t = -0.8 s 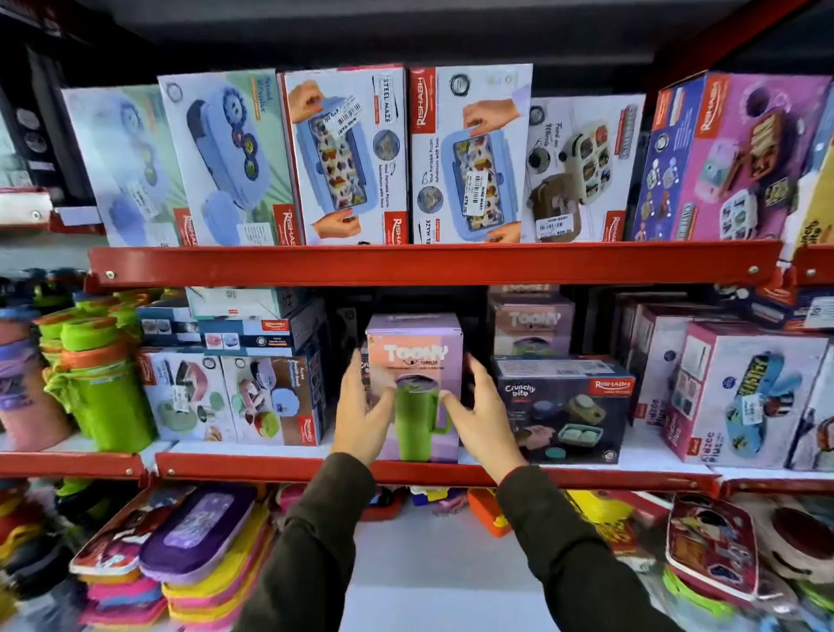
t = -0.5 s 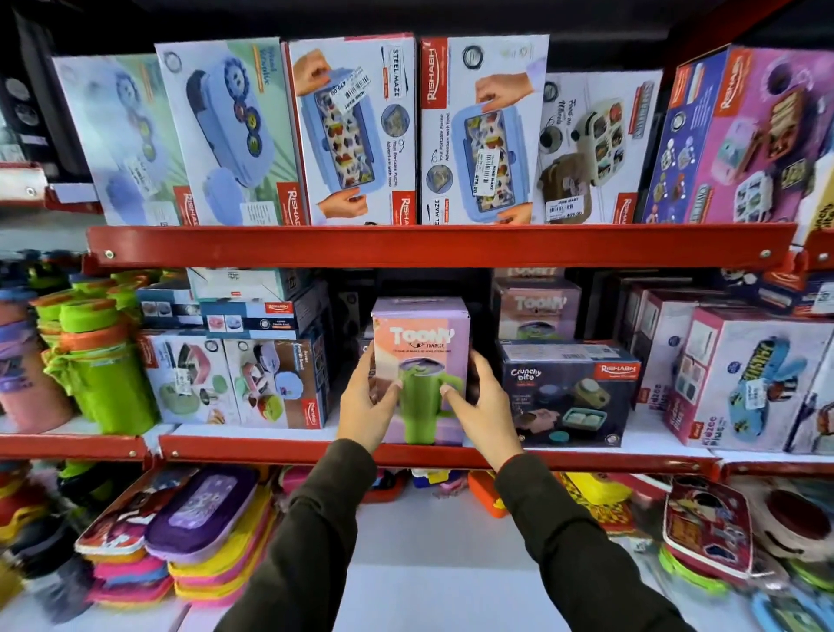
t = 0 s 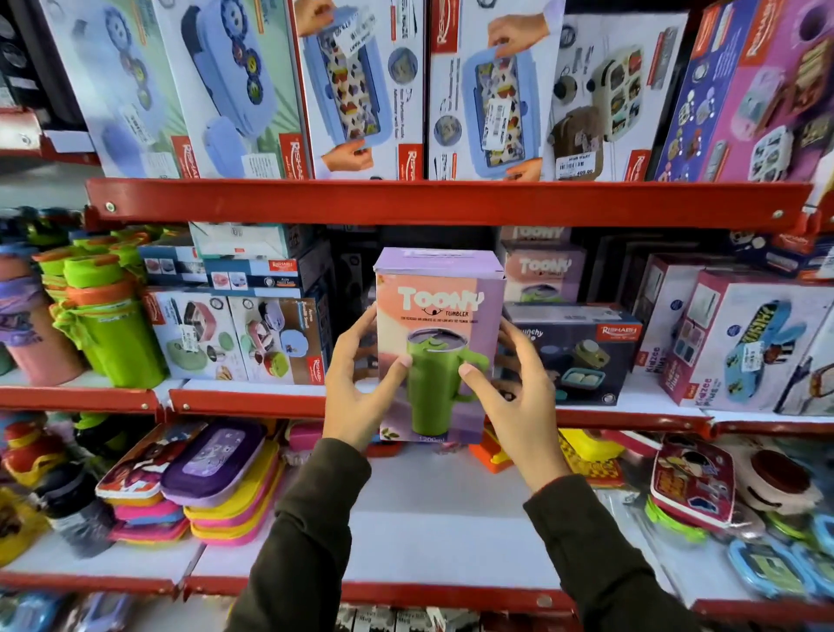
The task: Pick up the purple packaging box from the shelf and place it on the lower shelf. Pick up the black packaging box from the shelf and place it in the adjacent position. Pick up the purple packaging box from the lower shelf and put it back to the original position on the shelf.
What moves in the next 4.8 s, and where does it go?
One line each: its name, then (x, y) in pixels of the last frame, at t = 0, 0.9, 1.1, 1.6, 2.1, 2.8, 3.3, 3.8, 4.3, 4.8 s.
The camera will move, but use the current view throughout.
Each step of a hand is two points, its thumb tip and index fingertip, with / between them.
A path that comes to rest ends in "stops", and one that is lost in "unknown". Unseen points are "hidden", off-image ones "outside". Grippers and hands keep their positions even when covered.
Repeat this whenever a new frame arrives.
purple Toony tumbler box: (437, 347) (466, 508) (470, 510) (473, 515) stops
black Crunchy Bite box: (576, 354) (576, 354) (576, 354) (576, 354) (564, 350) (517, 349) (424, 349) (416, 350) stops
left hand: (404, 358)/(375, 309) (443, 536)/(426, 495) (447, 540)/(429, 497) (460, 419)/(460, 378) (512, 368)/(492, 336) (456, 356)/(441, 328) (368, 370)/(359, 344) (363, 372)/(349, 348) (385, 471)/(386, 440) (444, 532)/(432, 492)
right hand: (467, 366)/(493, 316) (494, 542)/(506, 502) (497, 543)/(508, 504) (582, 425)/(599, 391) (609, 375)/(625, 354) (571, 367)/(589, 349) (468, 378)/(490, 344) (462, 376)/(484, 351) (527, 475)/(537, 459) (508, 546)/(516, 508)

